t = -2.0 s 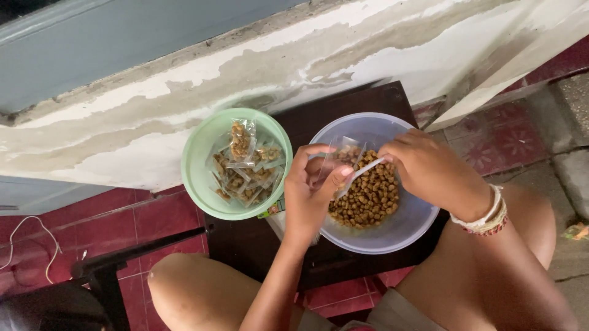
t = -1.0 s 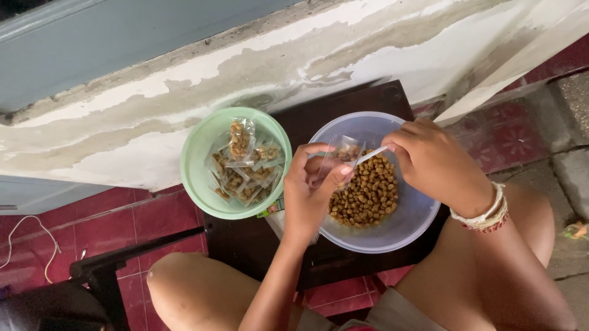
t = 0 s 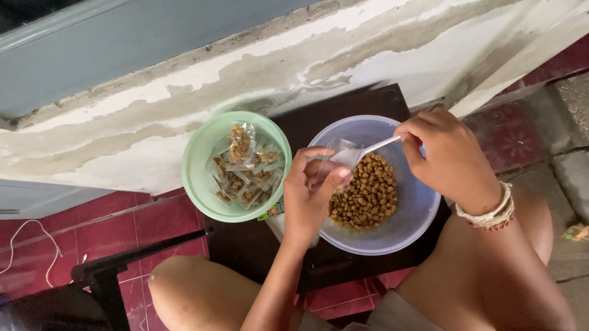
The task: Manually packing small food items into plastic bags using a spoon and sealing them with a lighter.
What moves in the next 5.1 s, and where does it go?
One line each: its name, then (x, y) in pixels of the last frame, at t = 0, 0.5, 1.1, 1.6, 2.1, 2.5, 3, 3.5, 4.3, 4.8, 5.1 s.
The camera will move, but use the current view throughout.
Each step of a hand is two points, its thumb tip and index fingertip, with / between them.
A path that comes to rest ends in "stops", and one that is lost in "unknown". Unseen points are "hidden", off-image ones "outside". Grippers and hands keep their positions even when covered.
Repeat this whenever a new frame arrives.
white plastic spoon: (366, 151) (371, 153) (354, 176) (353, 184) (352, 189) (349, 194) (348, 194) (352, 195) (359, 200) (369, 194) (398, 182)
left hand: (345, 171)/(332, 156) (338, 168)/(323, 149) stops
right hand: (409, 136)/(402, 141) (414, 137)/(407, 140) (376, 164)/(375, 174) (378, 168)/(382, 178) (380, 173)/(385, 183) (380, 178)/(381, 185) (379, 176)/(377, 182) (382, 166)/(383, 178) (390, 169)/(393, 179) (404, 164)/(402, 173) (452, 150)/(441, 160)

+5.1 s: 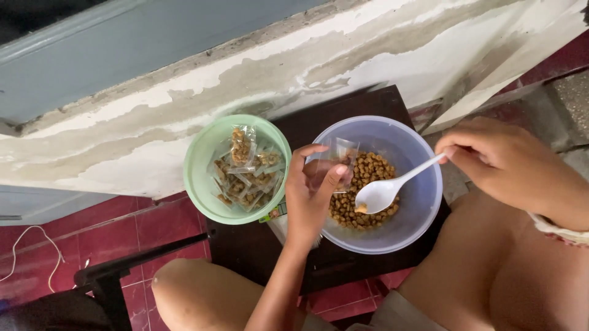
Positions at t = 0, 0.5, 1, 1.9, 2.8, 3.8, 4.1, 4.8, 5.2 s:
white plastic spoon: (399, 182) (431, 136) (396, 137) (365, 158) (370, 164) (363, 179) (360, 175) (355, 190) (355, 195)
left hand: (341, 168)/(327, 150) (356, 176)/(340, 155) (355, 176)/(339, 157) (348, 171)/(335, 154) (329, 166)/(321, 144) (329, 164)/(328, 144) stops
right hand: (451, 150)/(440, 160) (513, 117)/(492, 131) (472, 121)/(455, 125) (392, 152)/(400, 175) (399, 155)/(410, 177) (390, 168)/(395, 178) (382, 159)/(382, 167) (374, 171)/(390, 185) (372, 173)/(391, 191)

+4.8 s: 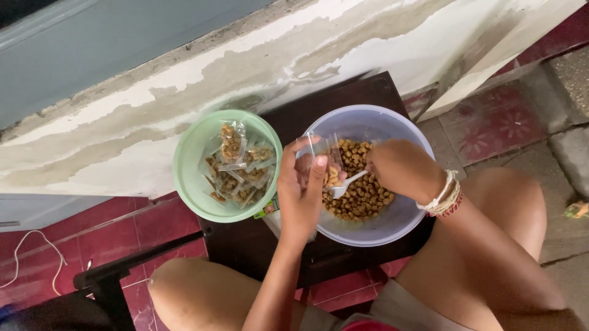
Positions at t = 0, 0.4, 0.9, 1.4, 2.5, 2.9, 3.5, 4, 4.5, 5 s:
white plastic spoon: (349, 182) (349, 188) (344, 187) (352, 157) (370, 120) (378, 105) (345, 169) (349, 177) (347, 180) (344, 183)
left hand: (319, 158)/(318, 139) (319, 159)/(318, 140) (317, 157)/(315, 138) (321, 158)/(317, 140) (314, 158)/(322, 141) (311, 158)/(322, 140) (303, 159)/(321, 138) (304, 158)/(322, 139) (304, 158)/(322, 139) (299, 162)/(316, 143)
right hand: (368, 162)/(385, 176) (366, 165)/(385, 181) (369, 161)/(377, 175) (393, 141)/(385, 149) (438, 102)/(441, 123) (449, 93)/(445, 111) (365, 166)/(379, 185) (366, 167)/(384, 189) (363, 166)/(380, 183) (374, 163)/(374, 175)

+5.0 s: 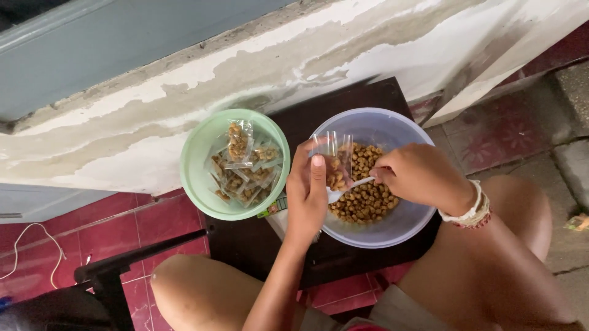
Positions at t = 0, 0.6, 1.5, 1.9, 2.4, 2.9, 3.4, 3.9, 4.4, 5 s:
white plastic spoon: (351, 186) (353, 178) (356, 172) (356, 156) (370, 132) (384, 117) (385, 121) (385, 123) (384, 124) (380, 128)
left hand: (308, 162)/(326, 144) (307, 161)/(324, 142) (308, 162)/(325, 143) (309, 160)/(327, 140) (318, 158)/(329, 142) (324, 159)/(333, 144) (323, 162)/(332, 145) (324, 162)/(333, 144) (324, 162)/(334, 144) (343, 169)/(335, 145)
right hand: (381, 166)/(381, 179) (383, 165)/(376, 161) (385, 158)/(378, 156) (391, 145)/(392, 151) (425, 121)/(420, 131) (453, 107)/(448, 119) (453, 109)/(453, 121) (455, 109)/(453, 121) (458, 113)/(454, 122) (442, 117)/(442, 125)

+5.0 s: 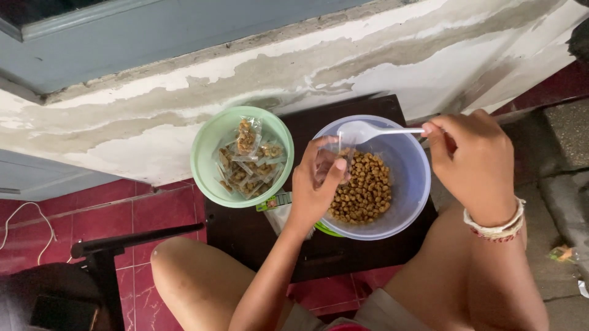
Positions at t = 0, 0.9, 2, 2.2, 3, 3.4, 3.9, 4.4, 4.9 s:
white plastic spoon: (379, 131) (362, 195) (356, 192) stops
small clear plastic bag: (339, 160) (342, 158) (347, 159) (347, 163) (354, 163) (355, 164) (356, 160) (355, 161) (355, 169)
left hand: (344, 161)/(338, 142) (345, 160)/(342, 142) (351, 162)/(349, 140) (358, 169)/(349, 150) (354, 164)/(349, 151) (353, 161)/(349, 148) (367, 174)/(354, 152) (360, 169)/(350, 153) (353, 160)/(354, 151)
right hand: (433, 127)/(433, 134) (379, 182)/(390, 191) (378, 138)/(366, 130) (354, 163)/(350, 155) (360, 158)/(356, 152) (354, 161)/(355, 156) (362, 155)/(369, 148) (361, 161)/(359, 151) (362, 157)/(361, 149)

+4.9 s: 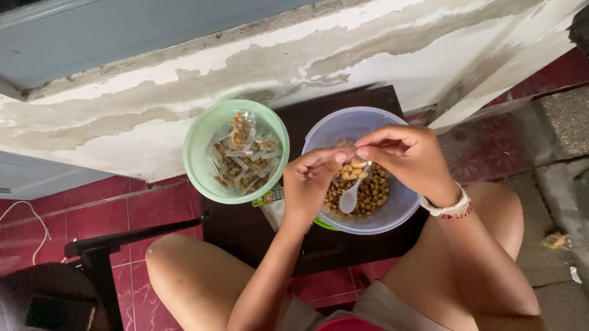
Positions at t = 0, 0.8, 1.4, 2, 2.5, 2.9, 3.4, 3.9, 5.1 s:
small clear plastic bag: (352, 163) (360, 165) (354, 160) (358, 163) (366, 170) (364, 171) (348, 163) (328, 164) (334, 156)
left hand: (351, 153)/(352, 145) (332, 149)/(344, 137) (342, 154)/(341, 133) (345, 157)/(343, 139) (348, 161)/(353, 152) (348, 159)/(354, 155) (351, 163)/(331, 135) (344, 159)/(336, 148) (356, 155)/(351, 136)
right hand: (359, 151)/(359, 142) (371, 145)/(361, 138) (368, 152)/(361, 131) (372, 152)/(365, 137) (380, 154)/(373, 147) (378, 160)/(372, 152) (368, 158)/(366, 149) (353, 165)/(349, 159) (399, 119)/(400, 112)

